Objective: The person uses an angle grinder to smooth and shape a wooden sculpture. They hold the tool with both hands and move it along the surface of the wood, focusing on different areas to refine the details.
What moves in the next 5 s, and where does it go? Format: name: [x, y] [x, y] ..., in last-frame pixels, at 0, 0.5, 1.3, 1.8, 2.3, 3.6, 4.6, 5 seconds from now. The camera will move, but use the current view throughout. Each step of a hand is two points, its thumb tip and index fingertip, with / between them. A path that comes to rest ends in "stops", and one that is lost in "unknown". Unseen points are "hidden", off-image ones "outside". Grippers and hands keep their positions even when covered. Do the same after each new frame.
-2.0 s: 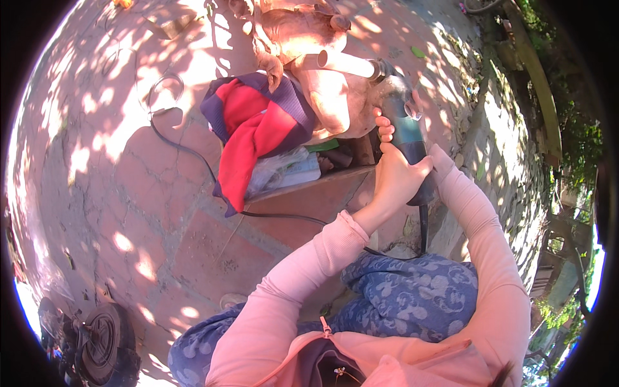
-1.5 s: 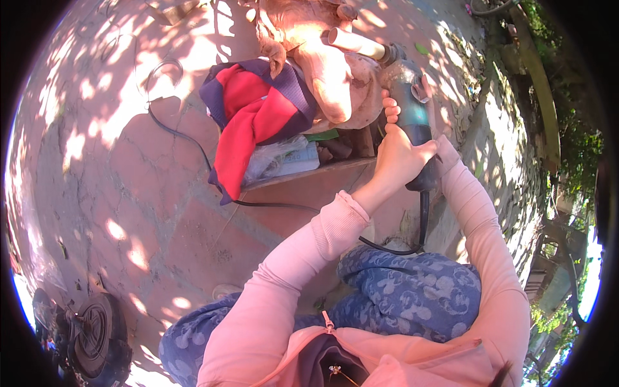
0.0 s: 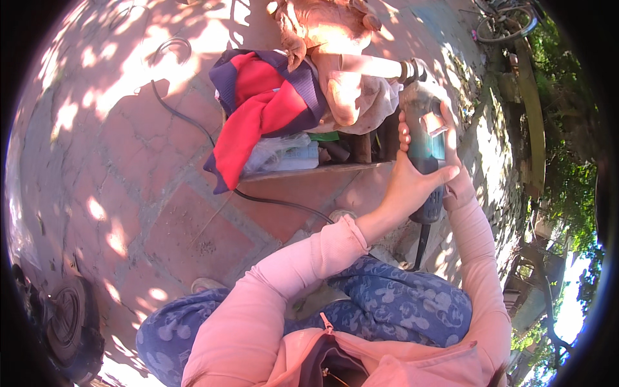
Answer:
teal corded angle grinder with sanding drum: [427, 140] [427, 145] [427, 137] [425, 141] [422, 118] [427, 111] [417, 106] [426, 136]
left hand: [451, 171]/[422, 142] [446, 176]/[423, 148] [451, 154]/[434, 139] [451, 163]/[436, 145] [439, 144]/[426, 131] [444, 136]/[430, 133] [442, 130]/[436, 120] [452, 162]/[442, 144]
right hand: [443, 100]/[402, 116] [447, 101]/[402, 117] [436, 85]/[397, 106] [435, 93]/[399, 111] [434, 75]/[396, 91] [438, 71]/[398, 84] [426, 56]/[392, 74] [434, 80]/[404, 105]

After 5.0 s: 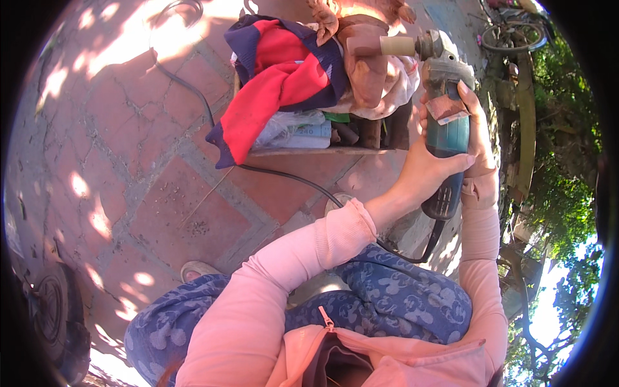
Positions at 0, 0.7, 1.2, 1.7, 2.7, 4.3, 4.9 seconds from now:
teal corded angle grinder with sanding drum: [447, 131] [439, 114] [447, 112] [443, 120] [436, 125] [420, 136] [421, 143]
left hand: [470, 159]/[459, 140] [462, 140]/[452, 128] [466, 138]/[457, 126] [459, 144]/[448, 131] [456, 155]/[448, 137] [437, 175]/[445, 159] [433, 187]/[447, 169]
right hand: [462, 80]/[427, 98] [456, 68]/[420, 83] [466, 70]/[430, 73] [461, 80]/[422, 85] [445, 77]/[419, 93] [413, 117]/[407, 101] [407, 129]/[403, 112]

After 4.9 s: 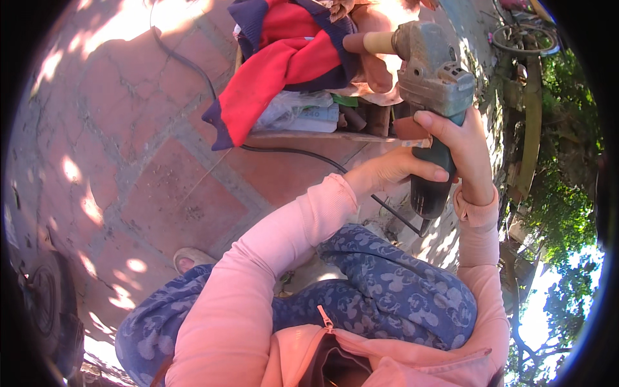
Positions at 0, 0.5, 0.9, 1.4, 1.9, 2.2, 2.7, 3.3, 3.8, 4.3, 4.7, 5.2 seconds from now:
teal corded angle grinder with sanding drum: [435, 131] [444, 127] [433, 173] [433, 138] [440, 143] [438, 149] [435, 158] [435, 166] [443, 116] [447, 137] [435, 159] [436, 102]
left hand: [445, 178]/[458, 161] [455, 168]/[458, 146] [439, 211]/[448, 190] [438, 180]/[450, 164] [448, 185]/[453, 163] [443, 183]/[446, 164] [443, 189]/[441, 167] [446, 197]/[444, 177] [458, 147]/[453, 134] [464, 174]/[460, 147] [446, 192]/[450, 167] [450, 143]/[460, 128]
right hand: [424, 114]/[418, 97] [446, 102]/[430, 85] [429, 155]/[425, 135] [422, 124]/[414, 109] [441, 129]/[426, 117] [444, 130]/[427, 112] [445, 141]/[427, 122] [446, 149]/[430, 132] [455, 86]/[432, 83] [455, 112]/[436, 100] [432, 137]/[421, 117] [424, 80]/[416, 66]

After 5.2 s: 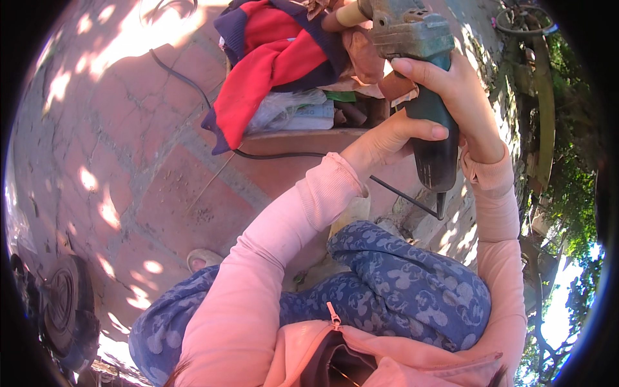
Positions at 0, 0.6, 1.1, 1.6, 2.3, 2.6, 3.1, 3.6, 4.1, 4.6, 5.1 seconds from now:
teal corded angle grinder with sanding drum: [426, 89] [443, 105] [443, 160] [438, 135] [440, 138] [441, 158] [441, 144] [442, 108] [442, 131] [440, 155] [437, 139]
left hand: [446, 131]/[458, 116] [463, 141]/[462, 120] [458, 193]/[458, 169] [454, 170]/[454, 146] [453, 172]/[451, 150] [455, 187]/[450, 168] [456, 175]/[449, 153] [461, 138]/[454, 129] [465, 156]/[455, 141] [459, 177]/[451, 166] [455, 164]/[447, 155]
right hand: [404, 67]/[399, 54] [444, 78]/[423, 74] [443, 133]/[426, 113] [439, 107]/[418, 97] [444, 114]/[420, 101] [453, 134]/[425, 115] [456, 120]/[427, 103] [459, 79]/[434, 68] [450, 97]/[423, 96] [450, 125]/[419, 122] [448, 112]/[421, 104]

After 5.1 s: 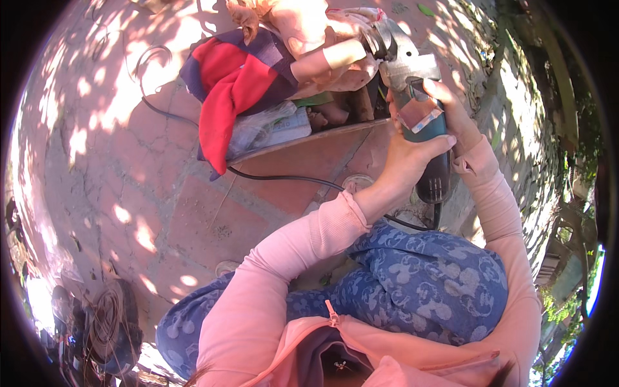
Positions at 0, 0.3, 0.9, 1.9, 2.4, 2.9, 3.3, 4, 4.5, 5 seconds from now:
teal corded angle grinder with sanding drum: [422, 116] [428, 121] [416, 119] [425, 110] [425, 99] [410, 74] [376, 70] [347, 57] [329, 67] [317, 72]
left hand: [449, 139]/[441, 131] [453, 138]/[445, 132] [440, 138]/[428, 132] [453, 145]/[409, 109] [453, 140]/[411, 110] [433, 132]/[391, 84] [401, 102]/[399, 115] [356, 77]/[351, 95] [326, 102]/[332, 106] [300, 109]/[316, 110]
right hand: [423, 82]/[395, 82] [433, 80]/[398, 85] [424, 87]/[386, 96] [454, 75]/[393, 92] [455, 64]/[395, 79] [449, 38]/[380, 34] [400, 31]/[348, 48] [381, 23]/[327, 28] [367, 23]/[312, 39] [353, 22]/[302, 44]

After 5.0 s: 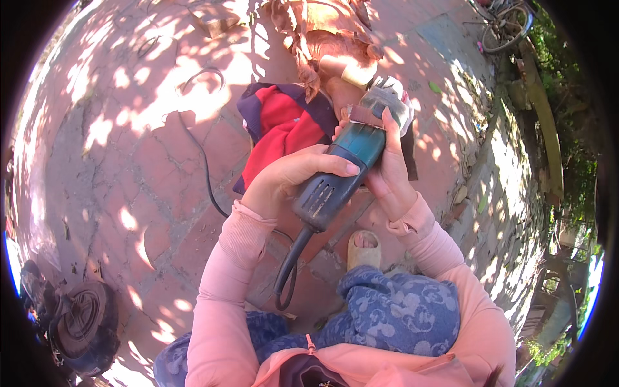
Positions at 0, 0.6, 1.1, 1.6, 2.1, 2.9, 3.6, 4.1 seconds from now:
teal corded angle grinder with sanding drum: [361, 141] [353, 138] [345, 132] [342, 127] [343, 113] [364, 136] [374, 126] [365, 136]
left hand: [350, 167]/[354, 170] [342, 202]/[319, 152] [318, 189]/[313, 140] [321, 188]/[314, 138] [324, 177]/[317, 126] [359, 199]/[338, 150] [364, 187]/[343, 137] [355, 196]/[335, 146]
right hand: [393, 107]/[349, 115] [383, 103]/[343, 114] [379, 100]/[340, 106] [372, 90]/[340, 96] [366, 77]/[341, 84] [383, 97]/[359, 105] [405, 97]/[366, 101] [392, 101]/[354, 107]

